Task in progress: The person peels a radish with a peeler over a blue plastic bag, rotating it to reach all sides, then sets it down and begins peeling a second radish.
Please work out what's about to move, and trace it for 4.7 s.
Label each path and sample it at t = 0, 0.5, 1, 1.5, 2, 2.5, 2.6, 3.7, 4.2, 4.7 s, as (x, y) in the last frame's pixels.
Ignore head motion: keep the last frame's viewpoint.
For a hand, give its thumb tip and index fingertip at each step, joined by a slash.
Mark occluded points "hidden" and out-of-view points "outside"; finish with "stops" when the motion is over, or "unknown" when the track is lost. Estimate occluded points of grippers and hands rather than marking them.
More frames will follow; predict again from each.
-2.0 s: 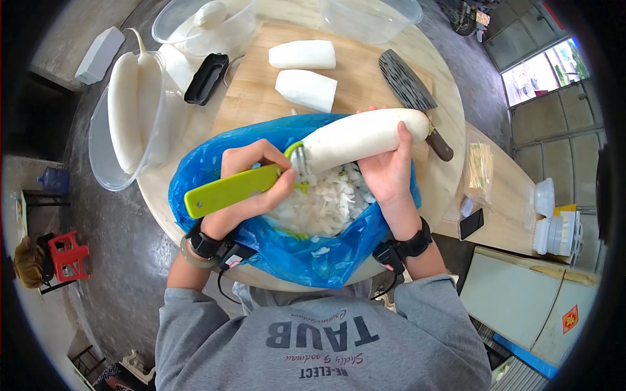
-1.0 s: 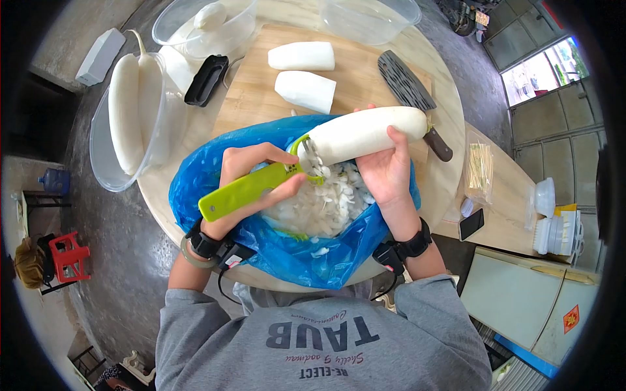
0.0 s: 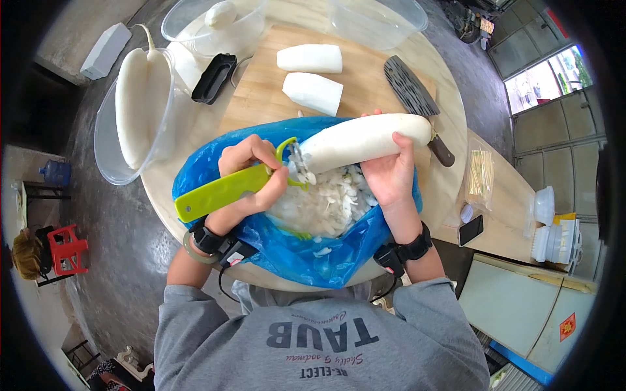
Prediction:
green vegetable peeler: (241, 185) (257, 184) (268, 183) (257, 182) (250, 180) (249, 174) (254, 173) (239, 156) (252, 170) (239, 155)
left hand: (287, 172)/(275, 166) (290, 172)/(284, 167) (306, 175)/(303, 167) (289, 172)/(284, 169) (285, 169)/(277, 169) (292, 155)/(280, 163) (293, 158)/(284, 164) (276, 144)/(267, 158) (295, 163)/(286, 163) (277, 148)/(267, 162)
right hand: (397, 133)/(378, 113) (396, 134)/(380, 113) (397, 133)/(382, 113) (398, 132)/(379, 113) (397, 134)/(380, 113) (406, 132)/(384, 115) (405, 131)/(383, 115) (421, 131)/(393, 114) (425, 134)/(394, 118) (427, 133)/(392, 117)

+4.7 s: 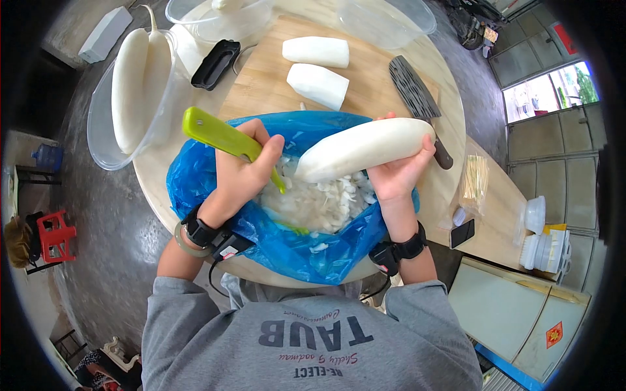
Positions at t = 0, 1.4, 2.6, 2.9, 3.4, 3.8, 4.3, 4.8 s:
green vegetable peeler: (240, 144) (248, 153) (255, 138) (241, 133) (239, 135) stops
left hand: (281, 138)/(269, 153) (304, 155)/(282, 153) (289, 135)/(282, 160) (269, 118)/(275, 139) (261, 119)/(272, 133) (255, 116)/(270, 132) (250, 117)/(266, 135) (243, 116)/(263, 133)

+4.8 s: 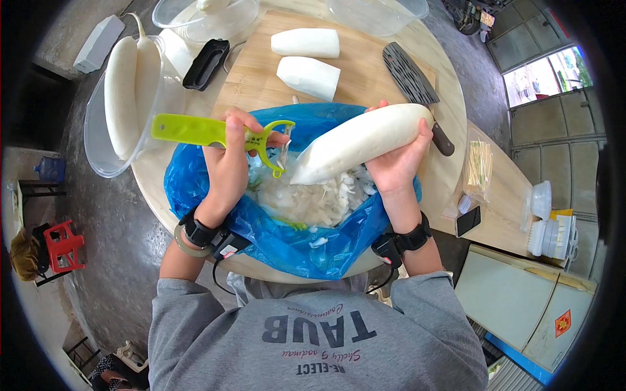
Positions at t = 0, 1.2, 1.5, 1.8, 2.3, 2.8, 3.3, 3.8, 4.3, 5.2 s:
green vegetable peeler: (225, 134) (210, 138) (211, 142) (213, 137) (214, 137) (222, 142) (232, 142) (231, 153) (224, 148) (230, 152)
long white radish: (362, 139) (362, 139) (363, 139) (358, 129) (359, 124) (356, 139) (356, 145) stops
left hand: (231, 114)/(253, 129) (205, 123)/(242, 127) (210, 122)/(243, 126) (214, 117)/(243, 127) (224, 117)/(248, 130) (241, 119)/(258, 138) (256, 125)/(265, 136) (260, 141)/(265, 146) (249, 131)/(255, 137) (265, 135)/(268, 142)
right hand: (425, 119)/(393, 106) (427, 119)/(387, 103) (425, 119)/(393, 106) (420, 115)/(385, 101) (398, 107)/(412, 90) (394, 117)/(420, 103) (325, 163)/(329, 150) (308, 178)/(309, 167) (325, 184)/(327, 180) (315, 193)/(320, 188)

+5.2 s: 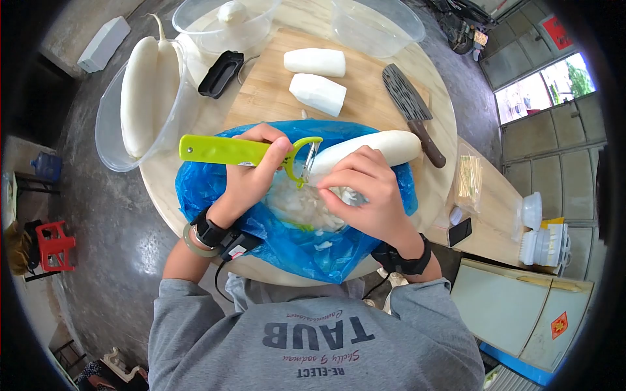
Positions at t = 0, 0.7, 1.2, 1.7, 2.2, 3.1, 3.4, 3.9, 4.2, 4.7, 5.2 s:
green vegetable peeler: (251, 153) (253, 147) (258, 150) (263, 152) (265, 154) (270, 156) (268, 155) (270, 155) stops
left hand: (285, 141)/(286, 147) (268, 132)/(277, 143) (254, 134)/(276, 150) (260, 139)/(284, 158) (264, 141)/(288, 162) (271, 144)/(293, 165) (270, 152)/(292, 166) (272, 151)/(291, 170) (275, 150)/(293, 170) (278, 151)/(293, 172) (278, 151)/(296, 167)
right hand: (326, 194)/(331, 189) (327, 201)/(319, 189) (299, 207)/(288, 198) (300, 207)/(293, 199) (305, 209)/(299, 201) (308, 213)/(298, 207) (309, 207)/(296, 204) (306, 222)/(292, 215) (305, 220)/(296, 212) (309, 218)/(305, 207) (312, 212)/(309, 201)

